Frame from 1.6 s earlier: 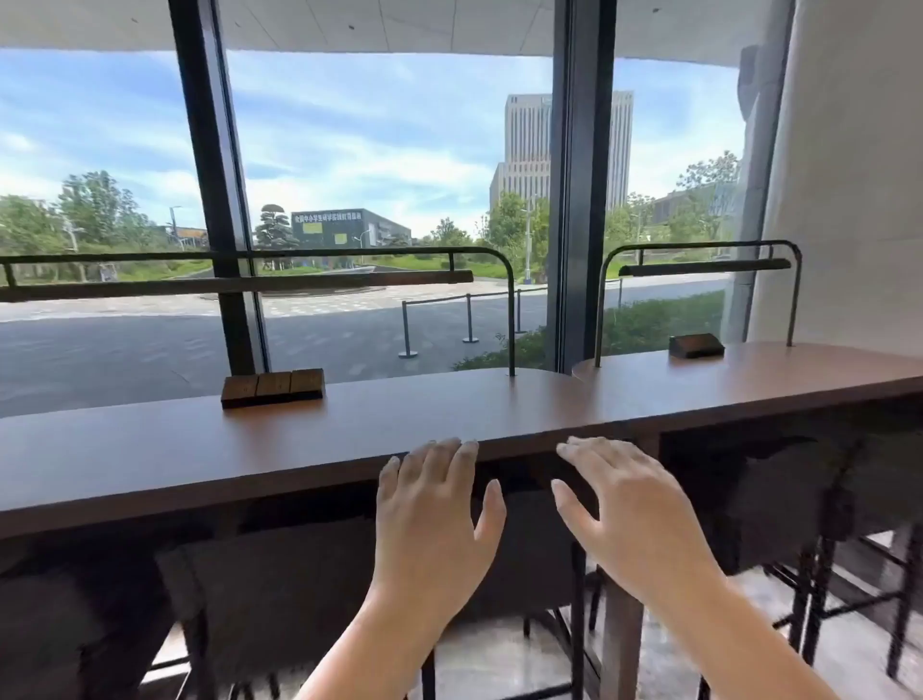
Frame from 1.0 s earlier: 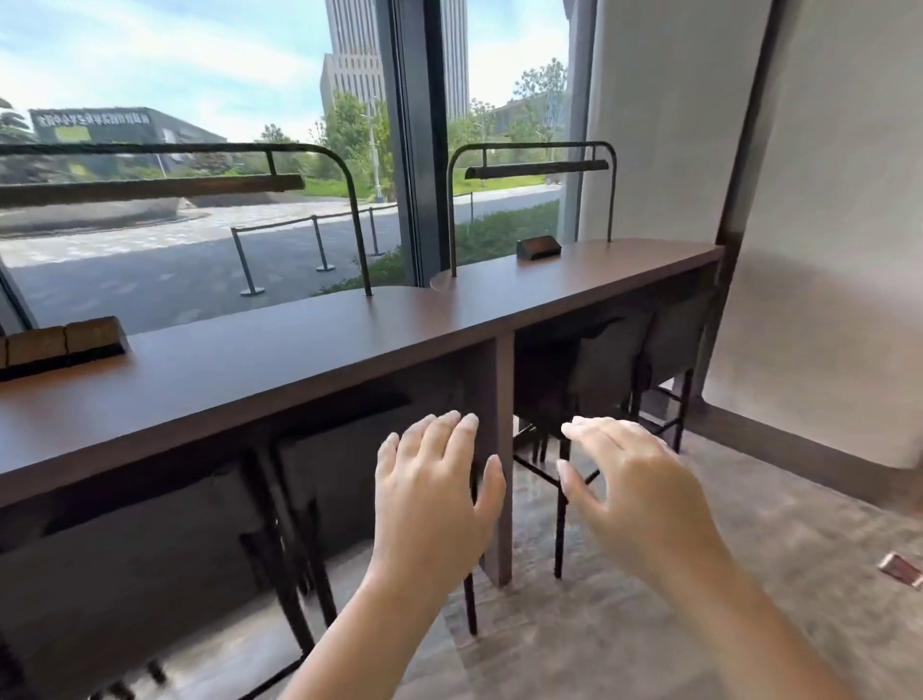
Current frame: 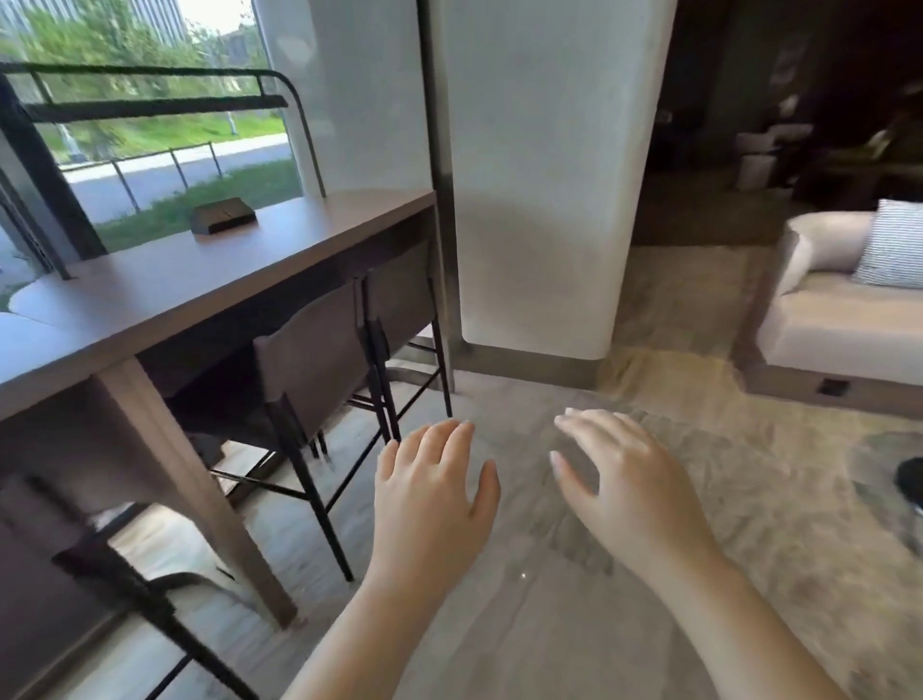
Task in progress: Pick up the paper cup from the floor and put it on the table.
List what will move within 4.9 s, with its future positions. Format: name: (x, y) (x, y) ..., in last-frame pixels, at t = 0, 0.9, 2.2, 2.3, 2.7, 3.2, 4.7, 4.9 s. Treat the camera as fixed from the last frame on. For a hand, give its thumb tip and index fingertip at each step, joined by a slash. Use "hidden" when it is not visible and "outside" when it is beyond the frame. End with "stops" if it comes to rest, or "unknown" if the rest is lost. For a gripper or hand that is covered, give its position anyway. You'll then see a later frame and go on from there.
red paper cup: (610, 437) (610, 437) (610, 437) (610, 437) (610, 437) (608, 436) (631, 364) (648, 328)
left hand: (487, 466)/(468, 439) (590, 294)/(582, 287) (611, 297)/(606, 293) (609, 317)/(604, 312) (598, 388)/(594, 381) (592, 416)/(588, 412) (603, 352)/(597, 347) (619, 316)/(614, 310)
right hand: (557, 460)/(560, 428) (626, 305)/(630, 294) (636, 299)/(638, 298) (631, 318)/(631, 316) (617, 388)/(618, 387) (607, 428)/(610, 423) (625, 357)/(634, 349) (641, 320)/(653, 312)

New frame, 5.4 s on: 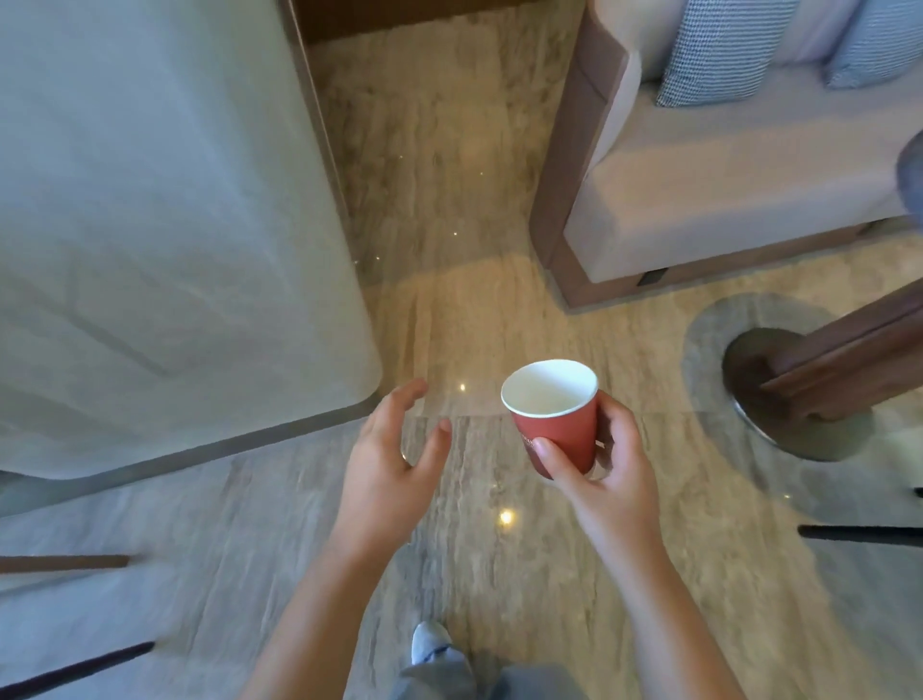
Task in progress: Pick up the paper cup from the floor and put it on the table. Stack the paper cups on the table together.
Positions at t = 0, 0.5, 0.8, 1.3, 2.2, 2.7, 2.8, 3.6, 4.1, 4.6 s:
red paper cup: (554, 416) (857, 413) outside outside outside outside outside outside outside outside
left hand: (443, 420)/(427, 379) (648, 382)/(642, 334) (852, 370)/(845, 317) outside outside outside outside outside outside outside
right hand: (535, 448)/(581, 395) (783, 448)/(850, 392) outside outside outside outside outside outside outside outside

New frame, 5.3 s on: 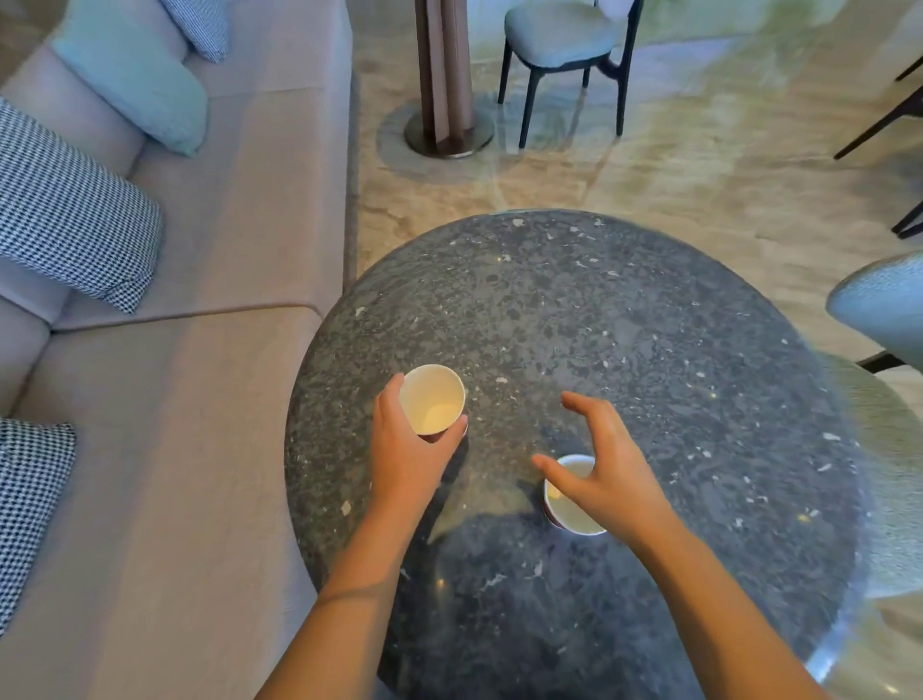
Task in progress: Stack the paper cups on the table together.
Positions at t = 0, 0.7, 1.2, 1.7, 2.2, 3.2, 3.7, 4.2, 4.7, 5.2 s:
red paper cup: (574, 497) (574, 497) (574, 497) (574, 497) (571, 520) (628, 582) outside outside outside outside
red paper cup: (431, 403) (583, 476) (576, 493) (571, 490) (576, 491) (642, 529) outside outside outside outside
left hand: (465, 416)/(401, 371) (623, 531)/(587, 438) (615, 540)/(571, 449) (597, 546)/(541, 450) (592, 542)/(567, 477) (657, 633)/(621, 538) outside outside outside outside
right hand: (531, 456)/(557, 389) (603, 551)/(635, 463) (615, 560)/(648, 473) (598, 540)/(623, 456) (584, 536)/(599, 459) (698, 672)/(744, 609) outside outside outside outside

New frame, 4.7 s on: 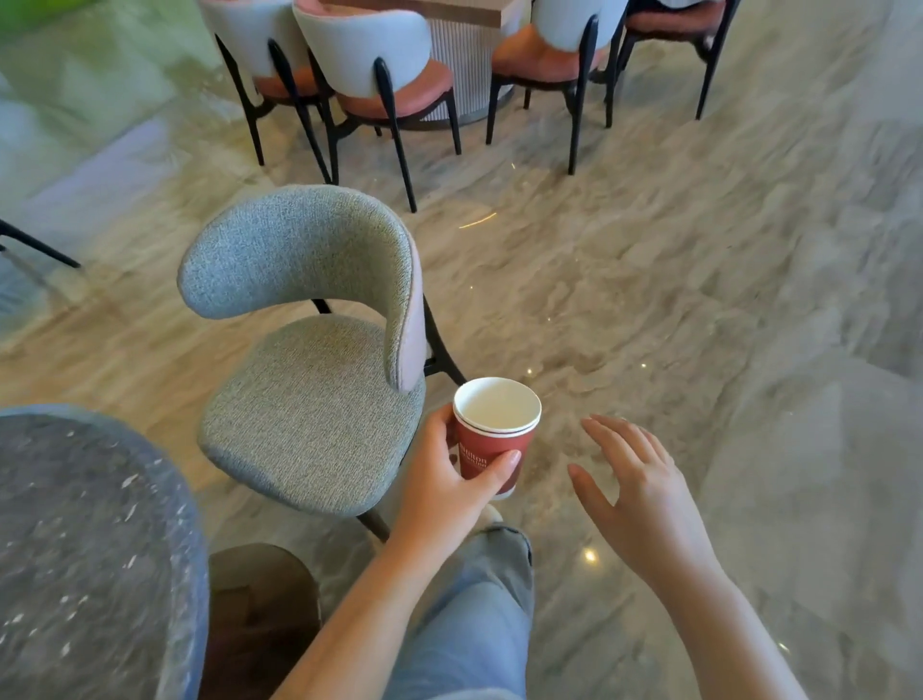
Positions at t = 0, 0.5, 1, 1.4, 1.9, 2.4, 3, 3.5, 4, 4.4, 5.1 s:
red paper cup: (493, 445) (481, 202) (424, 144) (407, 41) (325, 34) (190, 45) (60, 31) outside outside outside outside
red paper cup: (496, 407) (482, 174) (419, 123) (397, 23) (311, 19) (172, 33) (38, 20) outside outside outside outside
left hand: (515, 457)/(474, 409) (498, 199)/(467, 179) (441, 138)/(410, 131) (422, 31)/(390, 38) (336, 22)/(307, 34) (199, 35)/(169, 44) (64, 17)/(38, 33) outside outside outside outside
right hand: (572, 474)/(586, 428) (532, 227)/(539, 198) (478, 152)/(474, 131) (447, 53)/(440, 37) (366, 42)/(355, 31) (221, 38)/(206, 31) (102, 43)/(86, 39) outside outside outside outside

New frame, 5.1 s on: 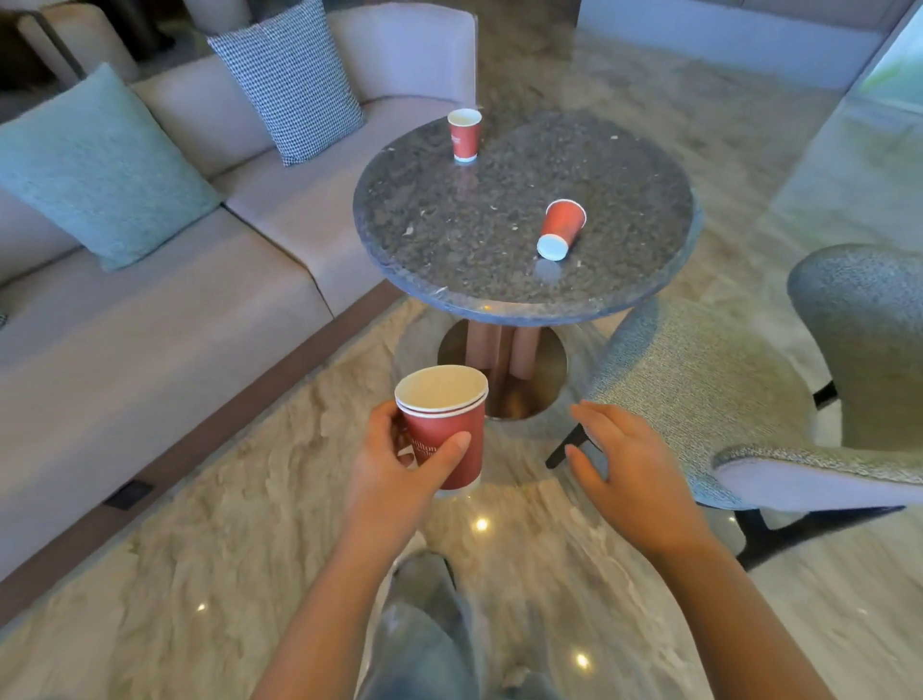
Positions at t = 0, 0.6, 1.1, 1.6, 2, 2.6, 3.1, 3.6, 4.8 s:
red paper cup: (444, 433) (384, 224) (458, 165) (499, 148) (498, 150) (493, 153) (494, 149) (494, 142) (478, 139)
red paper cup: (441, 390) (388, 193) (465, 141) (507, 128) (508, 131) (503, 136) (506, 135) (503, 131) hidden
red paper cup: (560, 229) (560, 229) (560, 229) (560, 229) (550, 228) (554, 178) (548, 103) (530, 92) (493, 125)
left hand: (462, 435)/(414, 394) (400, 228)/(373, 201) (468, 163)/(449, 144) (508, 150)/(493, 125) (508, 151)/(494, 129) (503, 158)/(490, 131) (503, 157)/(494, 128) (503, 156)/(498, 119) (485, 160)/(480, 120)
right hand: (570, 449)/(574, 410) (485, 266)/(495, 242) (545, 218)/(566, 198) (563, 213)/(596, 205) (545, 212)/(580, 214) (551, 170)/(583, 158) (546, 112)/(578, 81) (529, 102)/(557, 83) (499, 129)/(503, 125)

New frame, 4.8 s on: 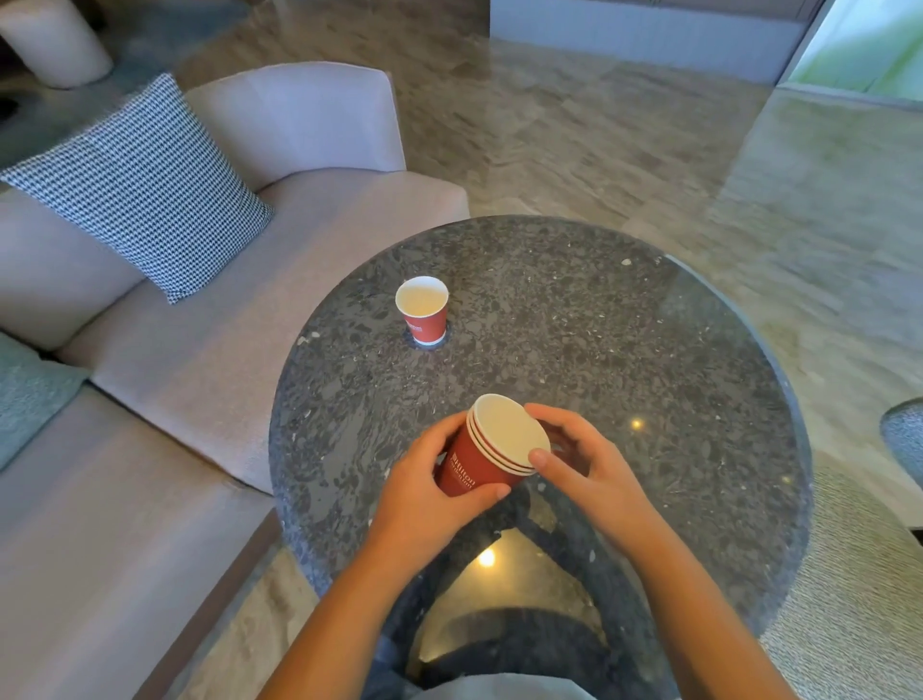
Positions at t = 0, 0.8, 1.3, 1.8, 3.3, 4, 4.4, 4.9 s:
red paper cup: (483, 456) (305, 385) (311, 324) (322, 309) (355, 355) (393, 361) (387, 359) (377, 351)
red paper cup: (508, 430) (315, 346) (324, 292) (335, 282) (378, 337) (410, 350) hidden hidden
red paper cup: (423, 310) (423, 310) (423, 310) (425, 306) (459, 330) (468, 336) (441, 344) (428, 346)
left hand: (503, 491)/(480, 422) (316, 388)/(284, 349) (320, 325)/(302, 288) (332, 313)/(314, 278) (367, 379)/(356, 323) (411, 398)/(398, 327) (405, 390)/(400, 319) (401, 386)/(390, 309)
right hand: (526, 455)/(520, 411) (418, 370)/(434, 339) (407, 313)/(450, 284) (396, 309)/(444, 276) (443, 327)/(501, 306) (459, 337)/(500, 303) (430, 349)/(455, 317) (411, 359)/(434, 327)

